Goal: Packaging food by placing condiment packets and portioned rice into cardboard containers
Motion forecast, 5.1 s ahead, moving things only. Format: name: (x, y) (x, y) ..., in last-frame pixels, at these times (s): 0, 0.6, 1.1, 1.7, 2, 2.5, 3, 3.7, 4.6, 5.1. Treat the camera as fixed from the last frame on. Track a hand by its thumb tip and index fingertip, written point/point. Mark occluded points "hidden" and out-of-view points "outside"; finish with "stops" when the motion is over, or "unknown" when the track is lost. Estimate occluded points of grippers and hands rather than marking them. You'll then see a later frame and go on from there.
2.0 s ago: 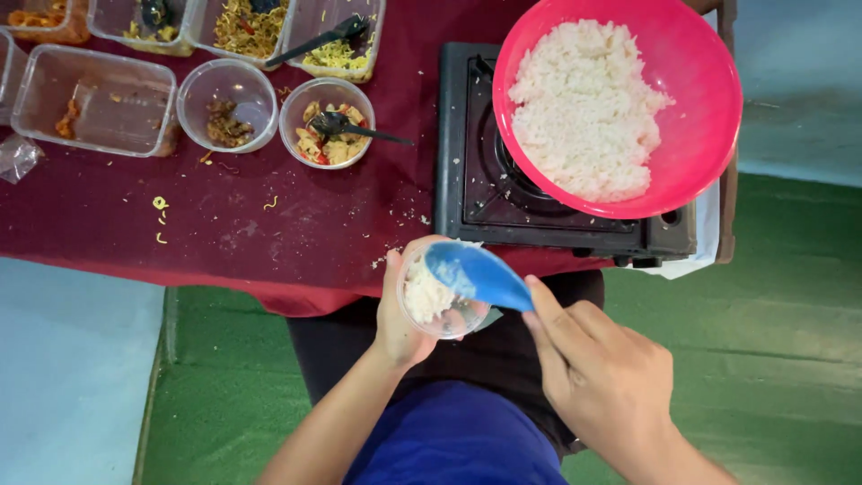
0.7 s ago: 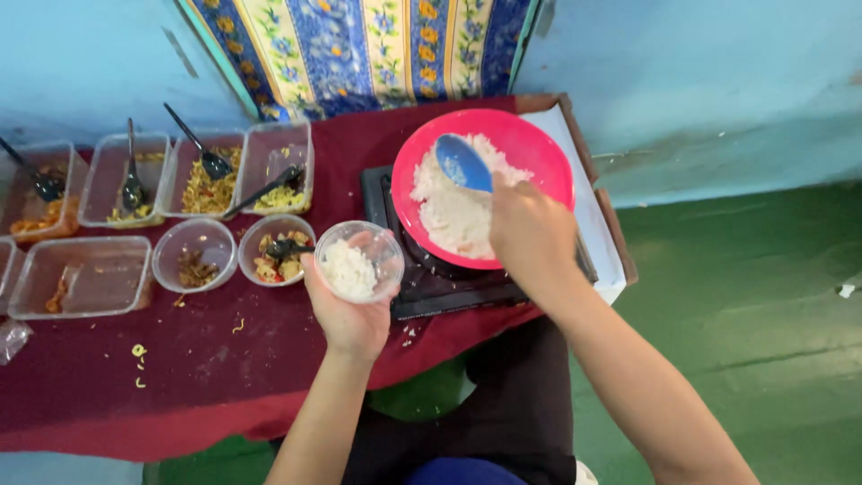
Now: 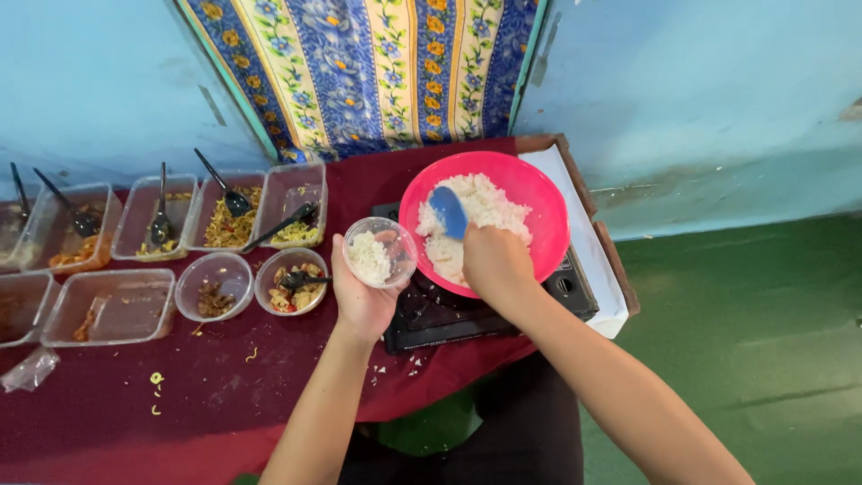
small clear plastic rice cup: (379, 253) (373, 261) (360, 305) (371, 349) (367, 348) (373, 336) (362, 246) (379, 239) (364, 253) (372, 304)
blue plastic rice paddle: (451, 216) (453, 224) (385, 273) (389, 324) (385, 349) (438, 278) (464, 180) (456, 198) (481, 221) (388, 295)
left hand: (333, 231)/(391, 233) (326, 244)/(383, 238) (309, 297)/(349, 269) (320, 342)/(363, 315) (321, 344)/(363, 314) (328, 325)/(366, 310) (317, 238)/(356, 223) (333, 229)/(375, 210) (313, 244)/(362, 228) (324, 296)/(369, 285)
right hand: (478, 251)/(478, 245) (488, 250)/(477, 240) (441, 300)/(426, 289) (441, 344)/(424, 323) (434, 360)/(416, 344) (485, 314)/(479, 296) (492, 225)/(491, 193) (473, 244)/(477, 234) (510, 243)/(500, 236) (453, 317)/(429, 306)

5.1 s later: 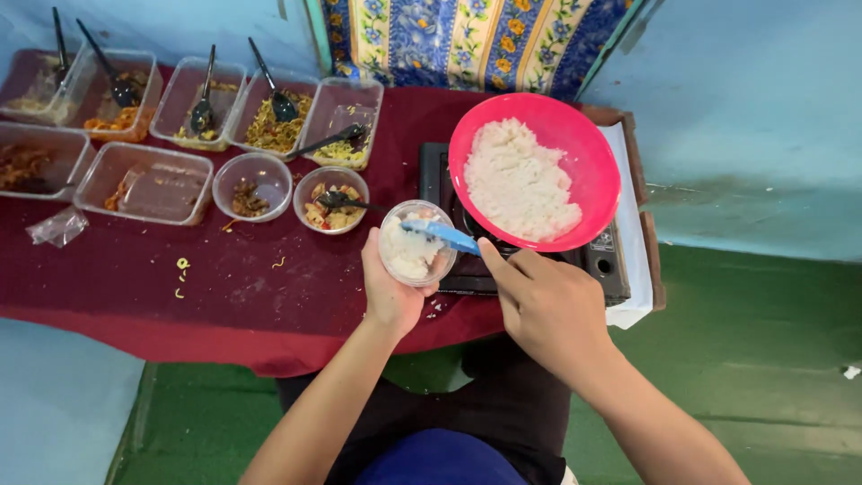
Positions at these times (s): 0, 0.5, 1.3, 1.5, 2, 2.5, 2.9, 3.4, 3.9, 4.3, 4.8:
small clear plastic rice cup: (418, 242) (411, 273) (410, 276) (410, 281) (412, 286) (410, 244) (406, 160) (424, 150) (417, 177) (403, 203) (410, 256)
blue plastic rice paddle: (446, 236) (452, 260) (441, 274) (439, 284) (436, 282) (520, 191) (535, 128) (509, 142) (528, 156) (536, 178) (444, 225)
left hand: (372, 223)/(418, 223) (371, 252)/(403, 241) (372, 257)/(402, 247) (374, 261)/(404, 249) (377, 264)/(407, 254) (369, 221)/(411, 212) (363, 132)/(402, 129) (382, 126)/(423, 109) (374, 156)/(416, 136) (357, 187)/(396, 170) (359, 232)/(418, 225)
right hand: (508, 273)/(485, 257) (498, 289)/(488, 275) (489, 295)/(476, 284) (488, 302)/(476, 291) (478, 309)/(474, 291) (550, 232)/(547, 227) (556, 158)/(561, 155) (524, 177)/(530, 167) (545, 185)/(542, 176) (560, 218)/(560, 198) (510, 264)/(485, 247)

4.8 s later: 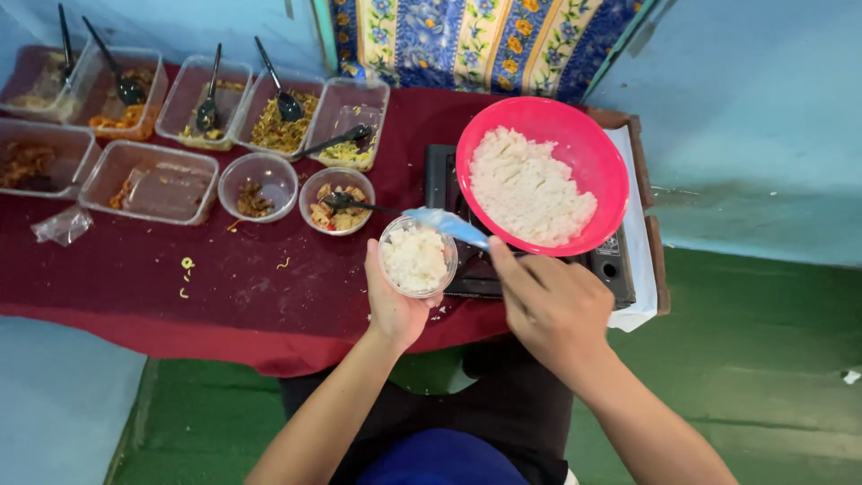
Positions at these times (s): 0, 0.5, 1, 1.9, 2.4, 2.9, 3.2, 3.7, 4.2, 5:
small clear plastic rice cup: (416, 256) (422, 280) (412, 269) (401, 271) (408, 164) (428, 147) (430, 147) (425, 173) (406, 238) (408, 271)
blue plastic rice paddle: (451, 226) (451, 265) (478, 255) (456, 251) (564, 137) (538, 153) (533, 162) (481, 162) (481, 215) (450, 261)
left hand: (365, 232)/(424, 225) (381, 246)/(429, 250) (373, 266)/(410, 236) (358, 259)/(390, 237) (364, 150)/(406, 142) (392, 129)/(417, 123) (395, 128)/(420, 121) (386, 160)/(407, 143) (353, 225)/(405, 212) (363, 256)/(417, 240)
right hand: (516, 266)/(492, 248) (516, 283)/(492, 278) (533, 289)/(520, 260) (499, 284)/(493, 278) (586, 182)/(585, 173) (552, 192)/(555, 186) (548, 193)/(543, 196) (520, 215)/(514, 202) (532, 257)/(523, 240) (507, 281)/(490, 268)

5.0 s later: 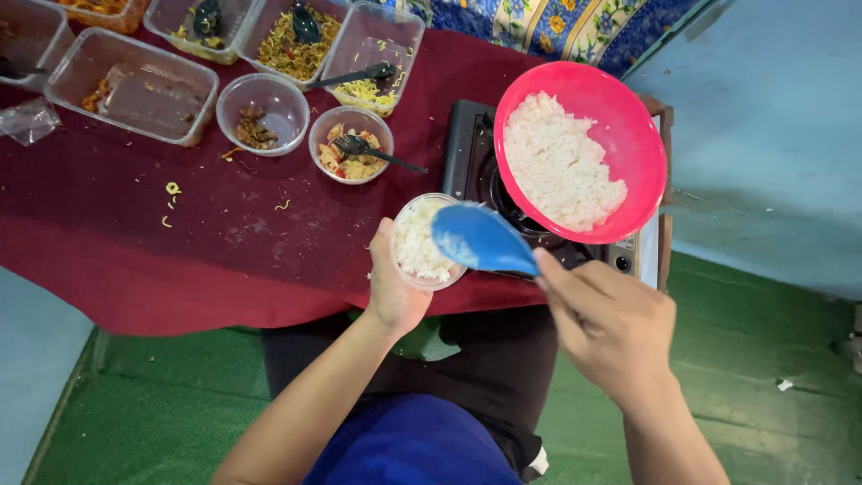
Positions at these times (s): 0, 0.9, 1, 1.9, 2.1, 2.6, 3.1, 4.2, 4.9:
small clear plastic rice cup: (430, 241) (430, 258) (426, 253) (466, 181) (466, 184) (469, 187) (463, 203) (442, 241) (444, 247)
blue plastic rice paddle: (488, 241) (475, 253) (505, 235) (543, 157) (541, 165) (536, 170) (505, 225) (474, 262) (502, 263)
left hand: (385, 219)/(442, 209) (390, 231)/(438, 223) (385, 218)/(436, 222) (431, 147)/(482, 166) (427, 147)/(480, 167) (433, 150)/(483, 174) (428, 164)/(473, 185) (402, 209)/(454, 226) (402, 216)/(464, 228)
right hand: (546, 272)/(534, 256) (534, 286)/(524, 263) (564, 275)/(553, 255) (567, 214)/(562, 200) (562, 213)/(559, 209) (570, 204)/(559, 192) (575, 263)/(552, 245) (552, 281)/(527, 283) (564, 286)/(560, 288)

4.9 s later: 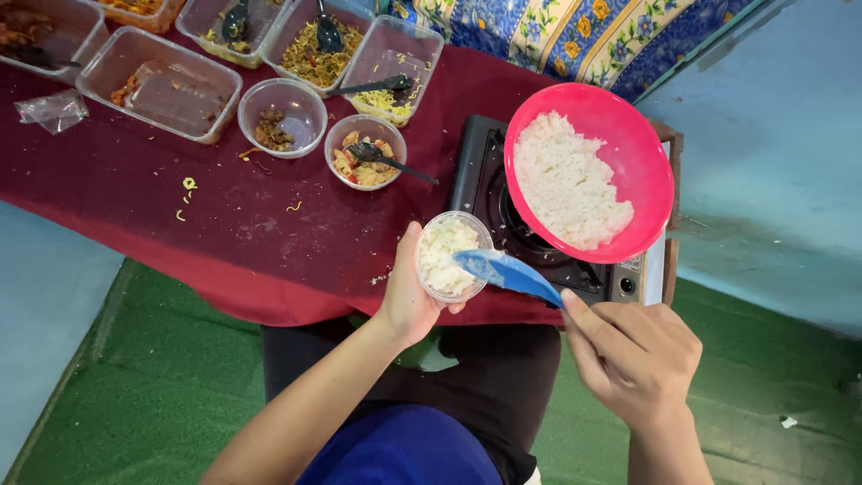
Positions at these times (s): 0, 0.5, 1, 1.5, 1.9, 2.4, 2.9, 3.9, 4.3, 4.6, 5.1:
small clear plastic rice cup: (454, 256) (456, 272) (449, 279) (446, 287) (433, 273) (460, 134) (477, 101) (450, 136) (446, 251) (464, 267) (457, 275)
blue plastic rice paddle: (512, 275) (489, 285) (493, 282) (482, 301) (525, 286) (609, 130) (587, 134) (600, 182) (585, 258) (548, 315) (514, 307)
left hand: (415, 223)/(475, 238) (420, 233)/(474, 264) (418, 252)/(470, 255) (416, 254)/(465, 259) (406, 246)/(438, 242) (421, 103)/(467, 108) (444, 70)/(485, 59) (412, 112)/(437, 93) (410, 229)/(451, 221) (439, 238)/(469, 241) (434, 246)/(466, 254)
right hand: (572, 302)/(568, 304) (550, 309)/(540, 299) (546, 325)/(528, 306) (529, 341)/(507, 325) (569, 328)/(551, 322) (600, 178)/(598, 163) (569, 179)/(567, 167) (601, 240)/(587, 226) (605, 334)/(587, 296) (565, 398)/(559, 345) (551, 382)/(543, 342)

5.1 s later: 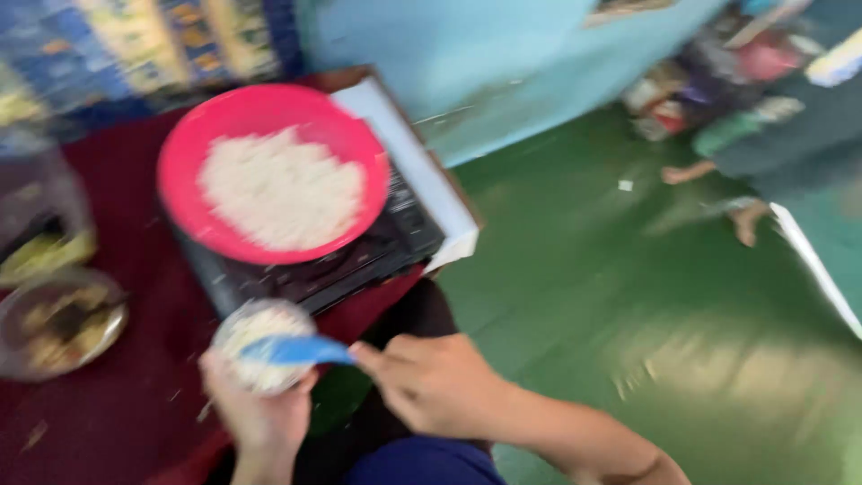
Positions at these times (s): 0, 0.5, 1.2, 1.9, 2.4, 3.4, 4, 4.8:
small clear plastic rice cup: (265, 346) (274, 354) (232, 400) (230, 350) (165, 275) (168, 244) (178, 283) (220, 378)
blue plastic rice paddle: (300, 350) (307, 335) (346, 312) (325, 180) (229, 171) (237, 188) (174, 281) (209, 359)
left hand: (215, 346)/(260, 321) (213, 361)/(274, 312) (165, 414)/(225, 379) (161, 359)/(224, 325) (85, 278)/(161, 260) (82, 239)/(163, 228) (89, 281)/(169, 266) (150, 379)/(213, 352)
right hand: (384, 376)/(350, 353) (370, 338)/(353, 333) (401, 328)/(392, 319) (375, 206)/(368, 187) (284, 209)/(275, 190) (282, 217)/(295, 225) (280, 274)/(250, 270) (285, 348)/(264, 345)

